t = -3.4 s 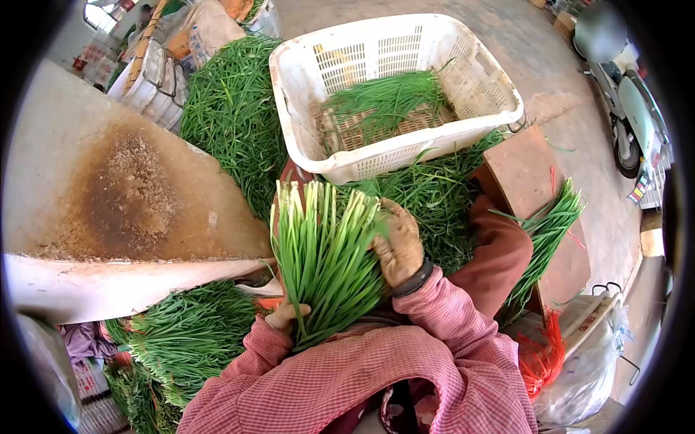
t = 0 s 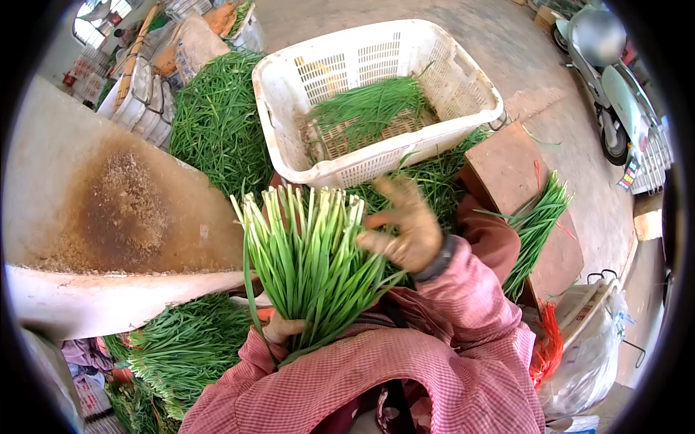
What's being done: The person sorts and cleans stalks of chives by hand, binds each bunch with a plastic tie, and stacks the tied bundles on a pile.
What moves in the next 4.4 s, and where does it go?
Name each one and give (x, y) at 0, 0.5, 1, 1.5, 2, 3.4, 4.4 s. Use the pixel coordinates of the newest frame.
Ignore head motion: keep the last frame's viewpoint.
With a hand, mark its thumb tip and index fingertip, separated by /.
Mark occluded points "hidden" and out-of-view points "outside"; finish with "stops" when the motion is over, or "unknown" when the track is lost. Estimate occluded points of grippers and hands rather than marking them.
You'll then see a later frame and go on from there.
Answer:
large bunch of chives: hidden (311, 268) (307, 272) (305, 269) (311, 270) (329, 267) (332, 271)
right hand: (368, 237)/(376, 224) (438, 158)/(441, 149) (341, 246)/(345, 236) (341, 244)/(336, 217) (408, 154)/(418, 129) (347, 141)/(352, 103) (335, 227)/(323, 215)

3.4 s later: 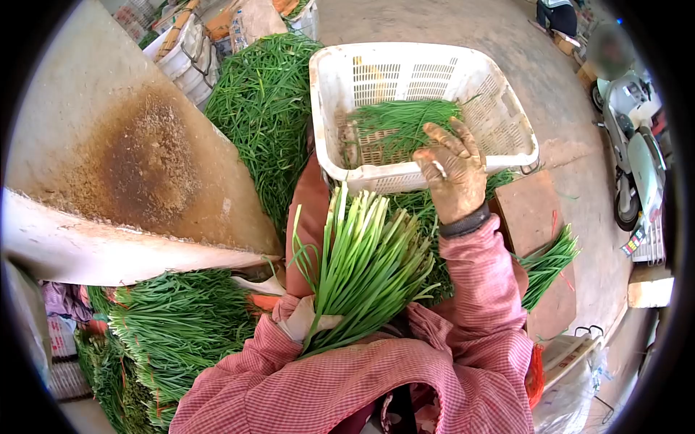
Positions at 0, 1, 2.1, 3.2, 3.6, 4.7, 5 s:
large bunch of chives: (358, 269) (362, 274) (367, 278) (355, 271) (374, 278) (363, 236) (365, 201)
left hand: (337, 319)/(344, 295) (341, 321)/(348, 297) (341, 324)/(347, 293) (328, 311)/(337, 285) (331, 318)/(351, 277) (339, 262)/(356, 223) (361, 211)/(373, 191)
right hand: (424, 156)/(438, 122) (383, 232)/(374, 219) (402, 247)/(400, 238) (429, 265)/(411, 266) (412, 209)/(365, 208) (390, 237)/(383, 224) (401, 158)/(402, 169)

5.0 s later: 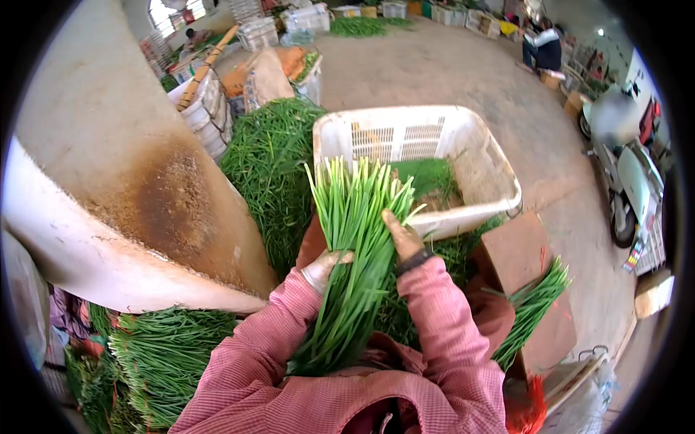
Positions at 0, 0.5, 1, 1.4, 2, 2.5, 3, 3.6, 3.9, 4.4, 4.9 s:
large bunch of chives: (356, 250) (378, 217) (246, 213) (319, 180) (333, 322) (322, 321) (319, 323) (328, 326) (328, 326) (329, 326) (333, 329)
left hand: (351, 256)/(363, 241) (383, 240)/(396, 229) (234, 223)/(247, 205) (354, 240)/(343, 195) (315, 376)/(334, 345) (311, 377)/(331, 345) (308, 383)/(328, 351) (306, 386)/(326, 354) unknown
right hand: (384, 212)/(389, 223) (375, 229)/(396, 182) (246, 235)/(242, 175) (322, 181)/(348, 146) (385, 261)/(372, 267) (439, 261)/(424, 267) (410, 289)/(405, 290) (372, 307)/(369, 295) (368, 311)/(365, 296) (435, 253)/(438, 250) (395, 276)/(389, 266)

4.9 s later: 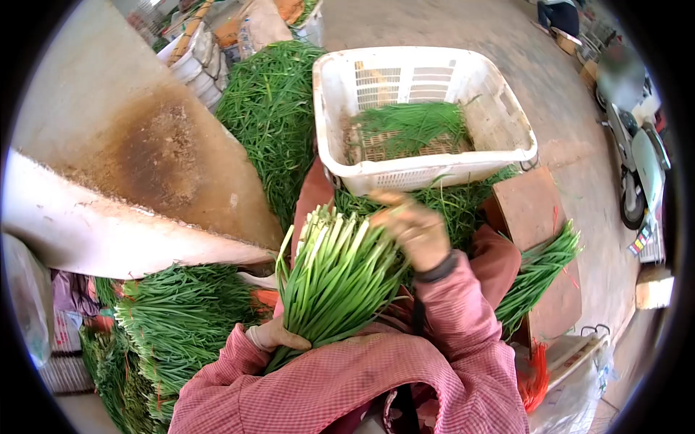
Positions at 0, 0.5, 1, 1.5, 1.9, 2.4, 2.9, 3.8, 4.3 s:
large bunch of chives: (335, 280) (339, 283) (306, 272) (314, 259) (351, 269) (329, 258) (400, 210) (245, 156) (448, 152)
left hand: (308, 348)/(329, 307) (303, 350)/(329, 307) (295, 320)/(315, 289) (290, 324)/(315, 285) (307, 333)/(329, 291) (301, 314)/(326, 285) (407, 238)/(412, 223) (248, 160)/(263, 137) (490, 217)/(495, 189)
right hand: (403, 219)/(397, 208) (338, 199)/(333, 200) (406, 287)/(408, 267) (369, 239)/(349, 235) (437, 202)/(376, 182) (463, 216)/(478, 215) (430, 209)/(450, 193) (215, 171)/(232, 112) (463, 234)/(530, 162)

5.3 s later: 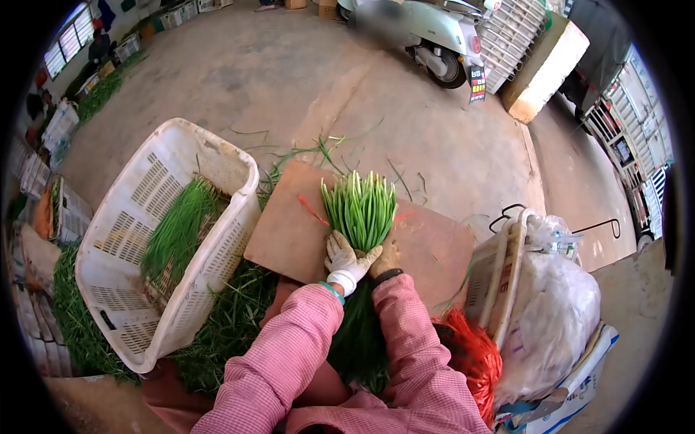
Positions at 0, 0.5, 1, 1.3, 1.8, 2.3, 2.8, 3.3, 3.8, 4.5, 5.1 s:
large bunch of chives: (361, 244) (352, 250) (375, 264) stops
smaller bunch of chives: (179, 228) (179, 228) (179, 228) (165, 221) (188, 241) (190, 242) (200, 247) (188, 244) (95, 322) outside outside
white plastic basket: (172, 241) (172, 241) (169, 242) (169, 239) (176, 235) (185, 236) (186, 239) (184, 241) (173, 235) stops
left hand: (380, 250)/(333, 230) (312, 265)/(293, 240) (161, 256)/(142, 240) (182, 238)/(159, 220) (186, 266)/(181, 253) (193, 261)/(177, 242) (208, 275)/(186, 260) (189, 270)/(182, 266) (125, 379)/(136, 359) outside outside
right hand: (356, 255)/(397, 228) (354, 247)/(392, 218) (219, 200)/(218, 181) (208, 194)/(215, 189) (211, 195)/(217, 191) (213, 194)/(217, 189) (215, 193)/(216, 187) (220, 193)/(219, 186) (155, 381)/(154, 322) (158, 328)/(160, 339) (168, 360)/(166, 320)

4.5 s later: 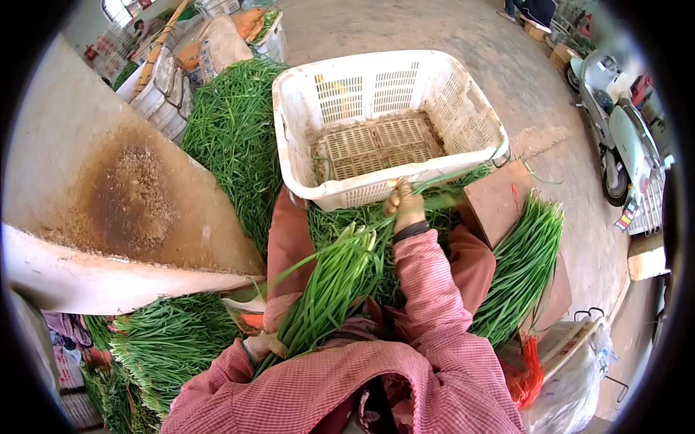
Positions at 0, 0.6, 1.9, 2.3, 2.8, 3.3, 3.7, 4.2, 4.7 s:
smaller bunch of chives: (328, 288) (297, 269) (289, 297) (293, 302) (298, 301) (294, 301) (298, 281) (333, 299) (334, 296)
left hand: (298, 353)/(317, 335) (277, 331)/(276, 305) (250, 325)/(245, 309) (259, 346)/(258, 328) (286, 371)/(301, 347) (284, 371)/(297, 344) (274, 356)/(283, 331) (271, 357)/(266, 301) (312, 341)/(321, 315)
right hand: (403, 174)/(392, 183) (461, 199)/(455, 175) (388, 248)/(411, 209) (393, 215)/(391, 215) (354, 235)/(350, 238) (347, 261)/(338, 260) (445, 209)/(449, 205) (372, 240)/(336, 240) (420, 264)/(384, 262)

